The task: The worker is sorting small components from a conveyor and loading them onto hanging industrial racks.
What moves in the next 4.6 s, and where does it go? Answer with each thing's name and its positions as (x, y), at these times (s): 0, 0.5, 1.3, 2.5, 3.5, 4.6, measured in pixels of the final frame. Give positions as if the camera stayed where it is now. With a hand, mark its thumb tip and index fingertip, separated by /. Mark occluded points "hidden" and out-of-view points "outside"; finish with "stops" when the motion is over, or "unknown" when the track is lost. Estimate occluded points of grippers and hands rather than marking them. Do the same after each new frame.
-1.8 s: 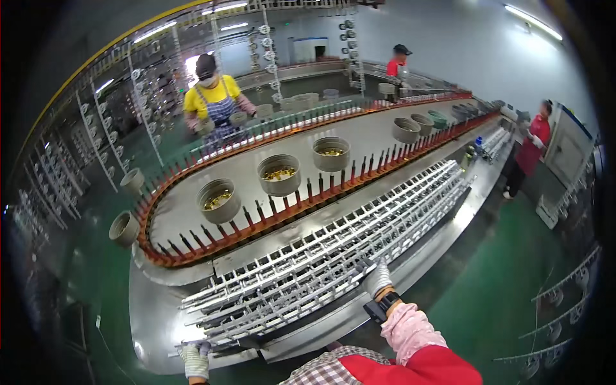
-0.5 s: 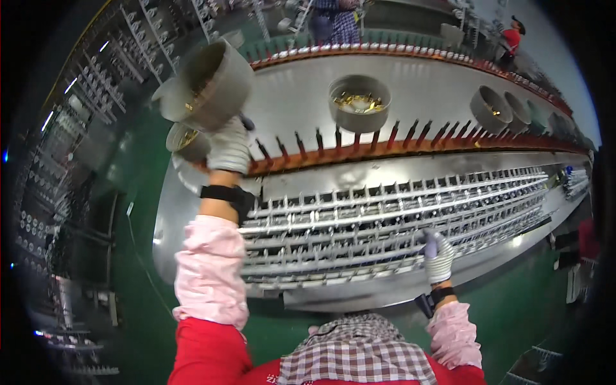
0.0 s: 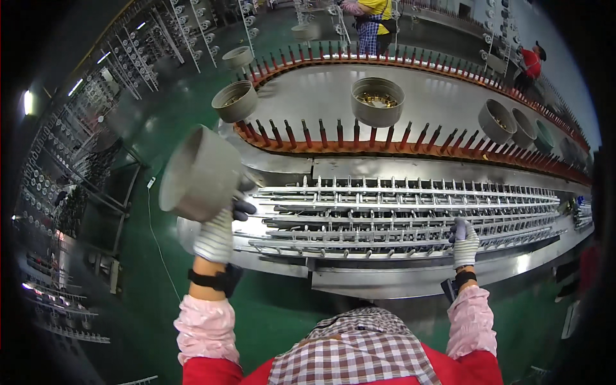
gray cup with gold clips: (200, 174) (284, 218) (285, 240) (279, 242) (291, 227) (256, 243)
gray cup with gold clips: (522, 128) (522, 128) (522, 128) (424, 97) (403, 237) (393, 239)
blue-gray cup with gold clips: hidden hidden hidden hidden (546, 139) (507, 114)
left hand: (229, 187)/(240, 183) (301, 248)/(301, 242) (294, 261)/(294, 249) (291, 267)/(288, 256) (298, 253)/(297, 243) (280, 270)/(276, 270)
right hand: (461, 221)/(455, 221) (460, 220)/(460, 220) (454, 223)/(453, 221) (417, 145)/(414, 142) (390, 260)/(389, 250) (489, 144)/(489, 140)

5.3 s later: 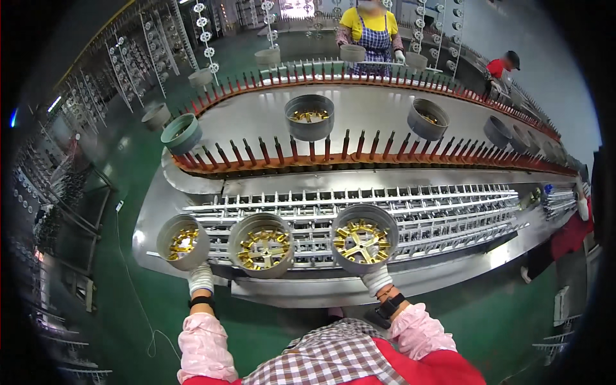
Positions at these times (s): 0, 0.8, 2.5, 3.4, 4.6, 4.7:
blue-gray cup with gold clips: (364, 238) (358, 241) (350, 242) (364, 243) stops
gray cup with gold clips: hidden (513, 138) (464, 203) (436, 231) (430, 233) (429, 239)
gray cup with gold clips: hidden hidden hidden (545, 151) (516, 128) (516, 124)
left hand: (203, 268)/(204, 268) (281, 286)/(281, 280) (344, 275)/(340, 271) (356, 275)/(342, 270) (404, 267)/(398, 266) (403, 268)/(399, 267)
right hand: (358, 258)/(356, 250) (342, 260)/(339, 250) (443, 237)/(441, 227) (407, 253)/(405, 244) (502, 147)/(501, 144) (503, 143)/(502, 140)

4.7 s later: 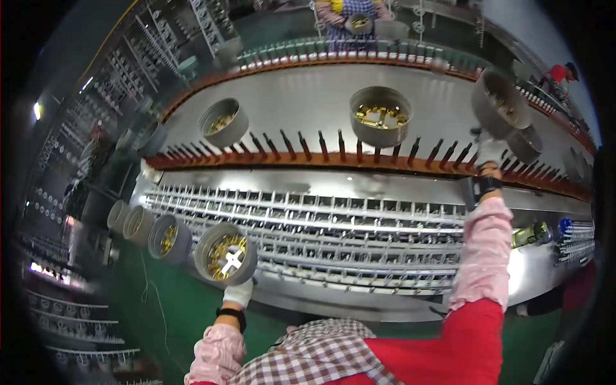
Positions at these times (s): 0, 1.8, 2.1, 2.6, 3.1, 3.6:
gray cup with gold clips: (225, 254) (239, 241) (238, 242) (236, 248) (233, 254) (236, 254)
gray cup with gold clips: (500, 103) (332, 259) (328, 267) (328, 277) stops
blue-gray cup with gold clips: hidden (583, 182) (583, 182) (583, 182) (526, 149) (546, 139)
left hand: (252, 274)/(254, 271) (257, 261)/(259, 257) (256, 261)/(257, 252) (252, 271)/(254, 268) (259, 275)/(257, 267) (256, 281)/(254, 276)
right hand: (485, 137)/(485, 133) (327, 274)/(332, 263) (338, 294)/(336, 282) (510, 205)/(515, 195) (503, 164)/(504, 164) (507, 128)/(496, 131)

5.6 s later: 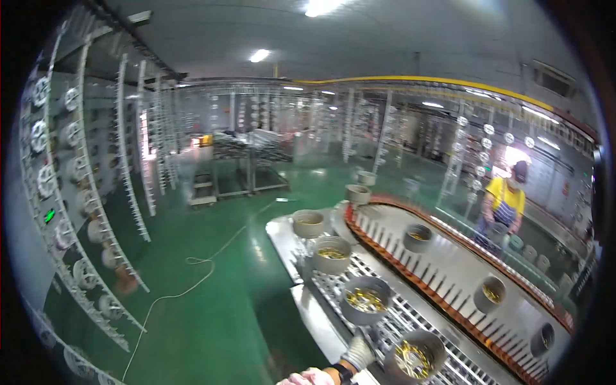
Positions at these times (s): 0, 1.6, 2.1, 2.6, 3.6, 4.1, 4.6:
gray cup with gold clips: (330, 254) (188, 310) (164, 291) (148, 270) (102, 212) hidden hidden
blue-gray cup with gold clips: (366, 299) (163, 269) (139, 253) (130, 240) (89, 194) hidden hidden
gray cup with gold clips: (415, 358) (137, 216) (103, 161) (94, 157) (76, 163) hidden hidden
gray cup with gold clips: hidden (117, 161) (94, 124) (91, 112) (71, 120) hidden hidden
blue-gray cup with gold clips: hidden (98, 111) (93, 93) (100, 80) (80, 78) hidden hidden
long white pegged rack: (399, 361) (132, 203) (112, 161) (104, 156) (75, 157) hidden hidden
long white pegged rack: hidden (122, 126) (122, 126) (122, 126) (107, 154) (140, 172) (194, 198)
left hand: (357, 328)/(369, 328) (131, 224)/(137, 227) (114, 162)/(114, 162) (113, 150)/(108, 148) (123, 164)/(110, 165) unknown

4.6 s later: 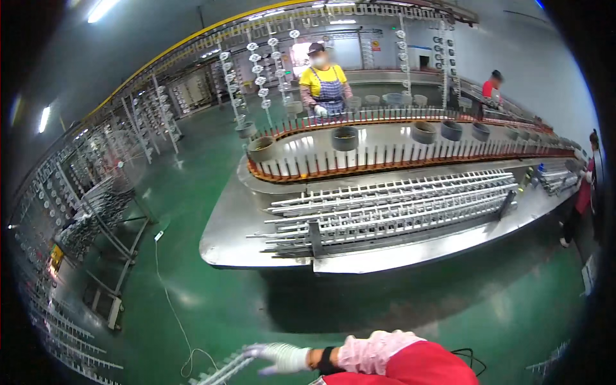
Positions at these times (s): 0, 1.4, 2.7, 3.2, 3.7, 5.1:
long white pegged rack: (236, 364) (429, 191) (441, 213) (424, 215) (405, 218) (409, 218)
blue-gray cup with gold clips: (451, 130) (451, 130) (451, 130) (451, 130) (451, 130) (352, 192)
left hand: outside (381, 192)/(379, 188) (422, 218)/(418, 219) (413, 218)/(414, 224) (354, 170)/(351, 170) (347, 246)/(337, 245)
right hand: (265, 370)/(249, 353) (460, 184)/(459, 180) (482, 207)/(480, 205) (466, 205)/(465, 195) (440, 203)/(441, 206) (442, 201)/(445, 204)

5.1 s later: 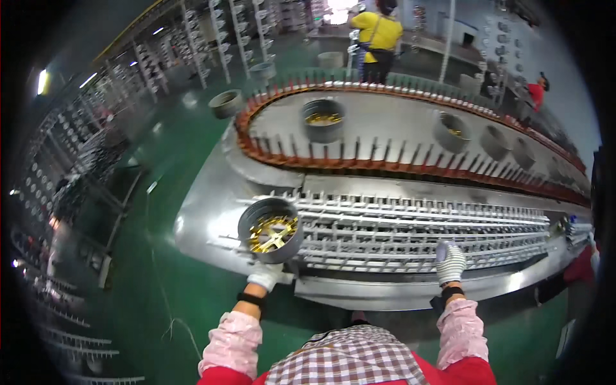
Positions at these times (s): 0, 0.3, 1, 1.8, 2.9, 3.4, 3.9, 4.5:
gray cup with gold clips: (494, 142) (494, 142) (451, 134) (399, 216) (382, 245) (366, 247) (382, 240) (385, 246)
gray cup with gold clips: hidden hidden hidden (540, 157) (540, 157) (540, 157) (528, 141) (470, 242)
left hand: (287, 270)/(279, 263) (275, 266)/(275, 261) (275, 273)/(268, 262) (278, 271)/(277, 269) (345, 278)/(340, 267) (344, 280)/(341, 269) (352, 272)/(347, 265) (355, 264)/(354, 254)
right hand: (442, 246)/(444, 249) (436, 245)/(439, 248) (435, 165)/(436, 155) (378, 253)/(375, 247) (356, 269)/(350, 263) (488, 178)/(491, 176) (485, 151)/(481, 150) (434, 258)/(431, 257)

